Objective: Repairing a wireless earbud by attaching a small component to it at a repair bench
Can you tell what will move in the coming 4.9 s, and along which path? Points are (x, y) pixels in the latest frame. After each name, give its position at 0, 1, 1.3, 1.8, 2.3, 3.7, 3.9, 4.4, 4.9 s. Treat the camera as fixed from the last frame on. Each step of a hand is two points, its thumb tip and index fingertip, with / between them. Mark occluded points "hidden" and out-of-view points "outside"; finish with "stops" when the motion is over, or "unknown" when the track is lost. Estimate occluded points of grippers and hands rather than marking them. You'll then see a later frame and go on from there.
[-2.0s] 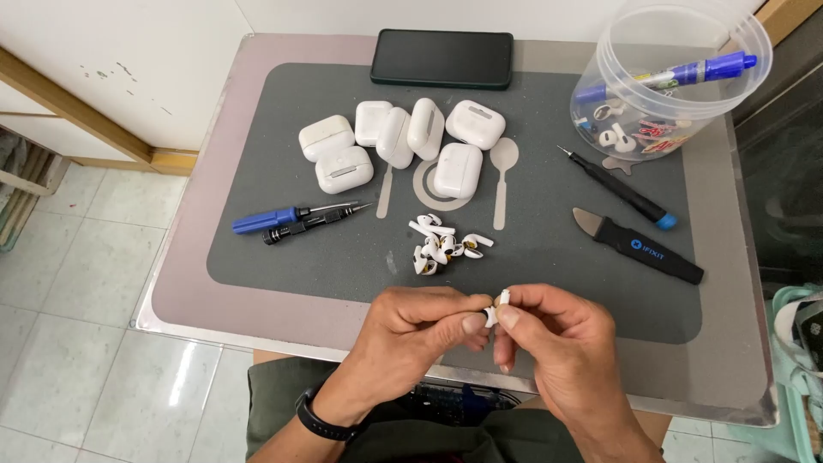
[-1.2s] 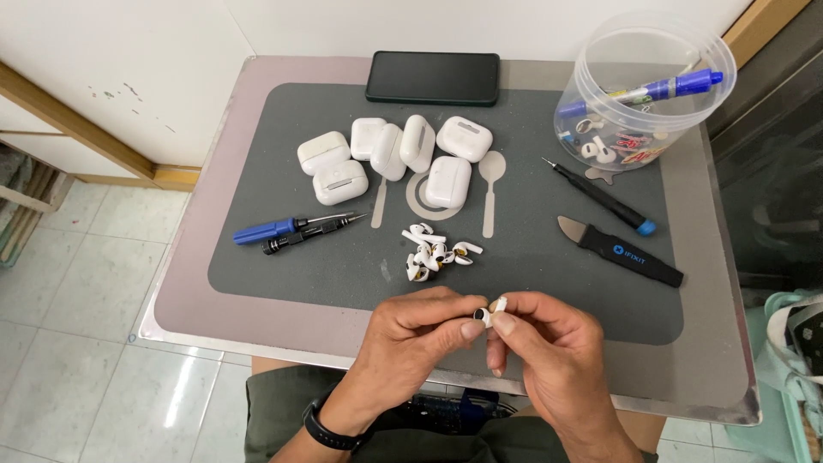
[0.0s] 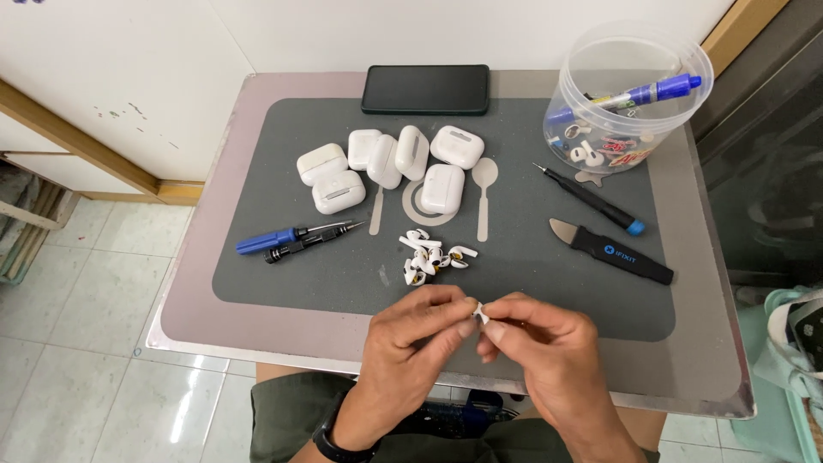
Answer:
left hand: (471, 324)/(481, 306) (471, 327)/(474, 307) (468, 328)/(472, 306) (463, 331)/(472, 306) (466, 330)/(471, 305) (459, 324)/(465, 299) (461, 327)/(466, 303) stops
right hand: (489, 327)/(482, 315) (482, 325)/(474, 306) (479, 333)/(474, 313) (480, 332)/(475, 319) (480, 330)/(472, 313) (475, 327)/(469, 303) (475, 329)/(469, 305) stops

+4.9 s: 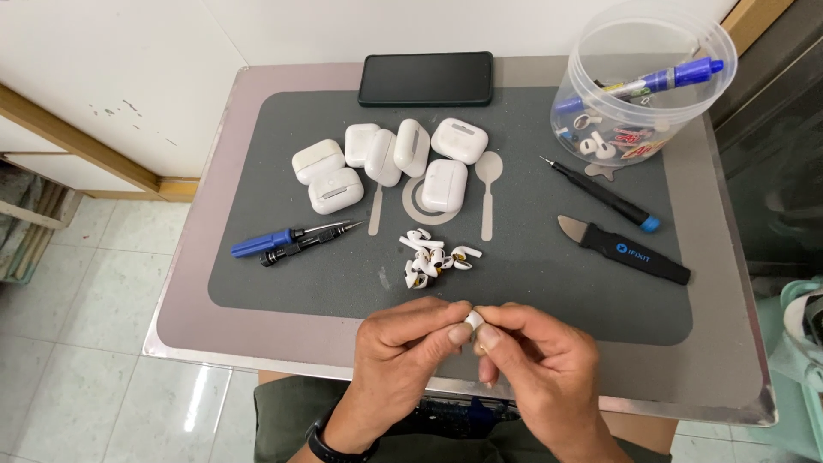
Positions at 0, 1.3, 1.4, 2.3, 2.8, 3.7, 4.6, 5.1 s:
white long-stem earbud: hidden hidden hidden hidden hidden (435, 219) (446, 259) (506, 289)
left hand: (466, 331)/(474, 310) (454, 305)/(468, 295) (455, 317)/(467, 292) (477, 328)/(482, 309) (469, 338)/(476, 324) (431, 231)/(445, 210) (452, 265)/(467, 224) (498, 313)/(483, 266)
right hand: (485, 336)/(474, 314) (472, 322)/(465, 301) (485, 315)/(470, 313) (707, 102)/(675, 127) (509, 281)/(510, 273) (460, 348)/(447, 342) (468, 269)/(469, 249) (521, 300)/(529, 280)

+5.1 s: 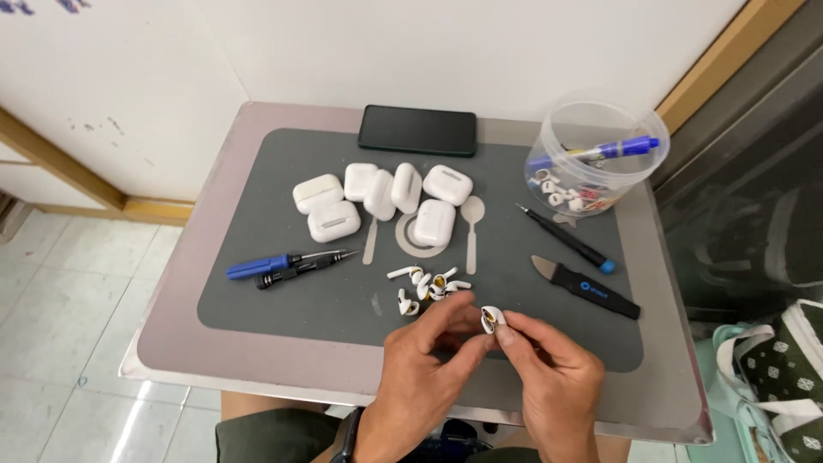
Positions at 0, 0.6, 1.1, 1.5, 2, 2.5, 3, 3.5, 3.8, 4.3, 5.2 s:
white long-stem earbud: (491, 319) (493, 326) (490, 329) (492, 333) (491, 336) (491, 339) (495, 342) (496, 342) (483, 330) (483, 331) (510, 336)
left hand: (487, 339)/(474, 298) (491, 342)/(493, 325) (483, 341)/(482, 334) (487, 344)/(489, 332) (491, 346)/(492, 334) (488, 351)/(490, 330) (486, 349)/(496, 329) (483, 337)/(492, 322) (476, 327)/(483, 316) (493, 324)/(495, 347) (495, 346)/(508, 336)
right hand: (503, 330)/(509, 313) (507, 340)/(510, 315) (504, 345)/(507, 317) (501, 349)/(502, 323) (501, 351)/(500, 327) (500, 357)/(505, 330) (500, 353)/(499, 331) (503, 340)/(491, 327) (490, 331)/(481, 318) (495, 333)/(480, 315) (508, 342)/(499, 339)

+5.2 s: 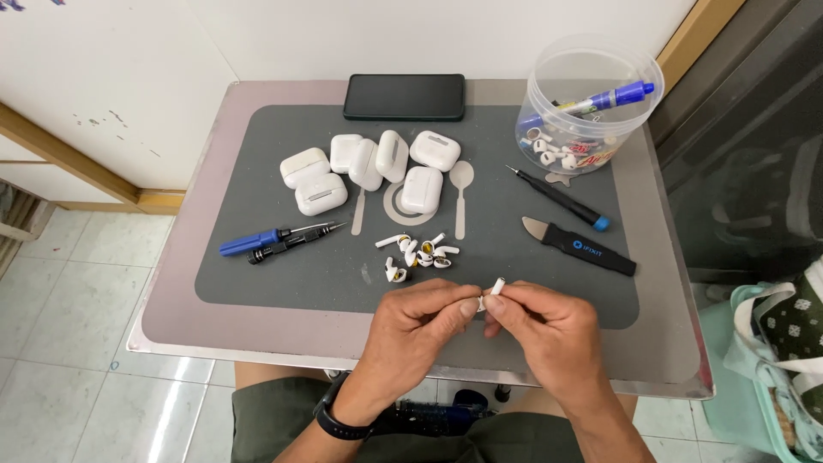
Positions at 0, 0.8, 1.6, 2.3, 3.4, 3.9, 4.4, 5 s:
white long-stem earbud: (490, 295) (485, 293) (485, 294) (493, 311) (491, 308) (472, 294) (480, 304) (460, 298)
left hand: (472, 304)/(487, 295) (472, 298)/(480, 290) (465, 303)/(474, 293) (475, 324)/(488, 300) (483, 320)/(489, 309) (471, 308)/(471, 300) (478, 315)/(478, 302) (464, 303)/(470, 299)
right hand: (489, 301)/(481, 299) (490, 293)/(482, 299) (486, 301)/(480, 303) (491, 317)/(490, 309) (493, 311)/(490, 339) (557, 403)/(519, 367) (571, 378)/(584, 342) (471, 308)/(472, 298)

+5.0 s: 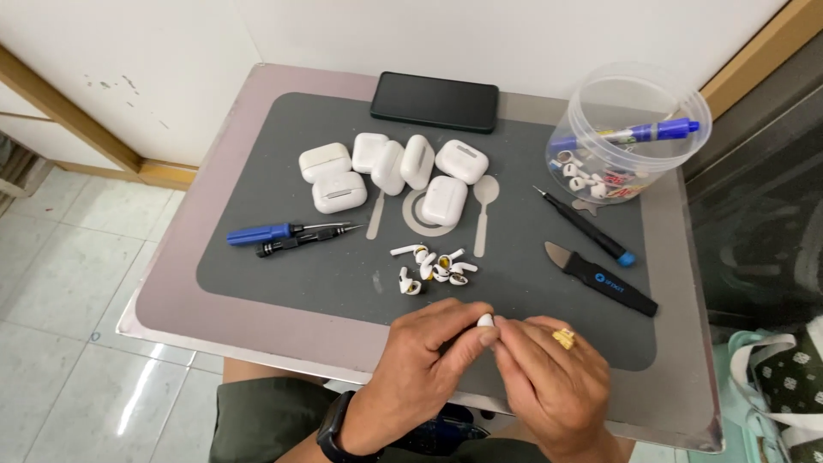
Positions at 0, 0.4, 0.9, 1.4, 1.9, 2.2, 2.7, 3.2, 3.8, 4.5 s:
left hand: (492, 329)/(497, 324) (484, 311)/(491, 329) (487, 321)/(497, 317) (490, 316)/(496, 315) (484, 317)/(493, 303) (485, 320)/(489, 303) (490, 336)/(502, 317) (489, 339)/(498, 320) (483, 322)/(503, 305) (497, 338)/(510, 310)
right hand: (495, 333)/(497, 323) (496, 329)/(485, 314) (499, 325)/(481, 317) (502, 322)/(482, 319) (503, 315)/(486, 330) (504, 319)/(485, 333) (501, 333)/(484, 340) (503, 341)/(488, 338) (511, 325)/(488, 324) (508, 322)/(498, 303)

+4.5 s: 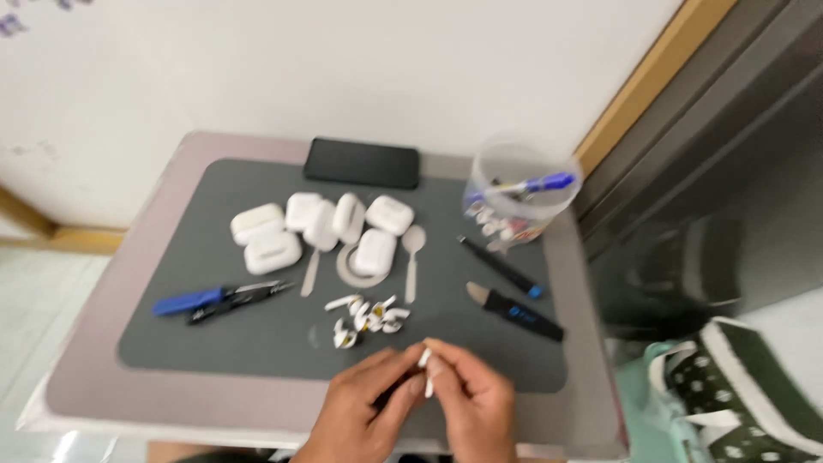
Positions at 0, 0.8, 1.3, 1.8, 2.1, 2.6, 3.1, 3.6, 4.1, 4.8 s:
white long-stem earbud: (426, 365) (487, 343) (545, 170) hidden hidden hidden hidden hidden hidden hidden
white long-stem earbud with open shell: (348, 304) (348, 304) (348, 304) (348, 304) (348, 304) (370, 314) (436, 356) (430, 361) stops
left hand: (418, 379)/(429, 350) (370, 400)/(390, 401) (318, 364)/(318, 352) (320, 349)/(329, 328) (314, 310)/(332, 289) (362, 333)/(357, 317) (430, 372)/(429, 363) (417, 362)/(428, 346) (420, 365)/(426, 348) (421, 368)/(421, 342)
right hand: (434, 362)/(425, 344) (498, 355)/(490, 324) (555, 178)/(560, 160) outside/(452, 454) outside/(482, 397) (421, 350)/(430, 311) (443, 368)/(448, 343) (438, 369)/(441, 347) (431, 378)/(435, 353) (432, 375)/(431, 351)

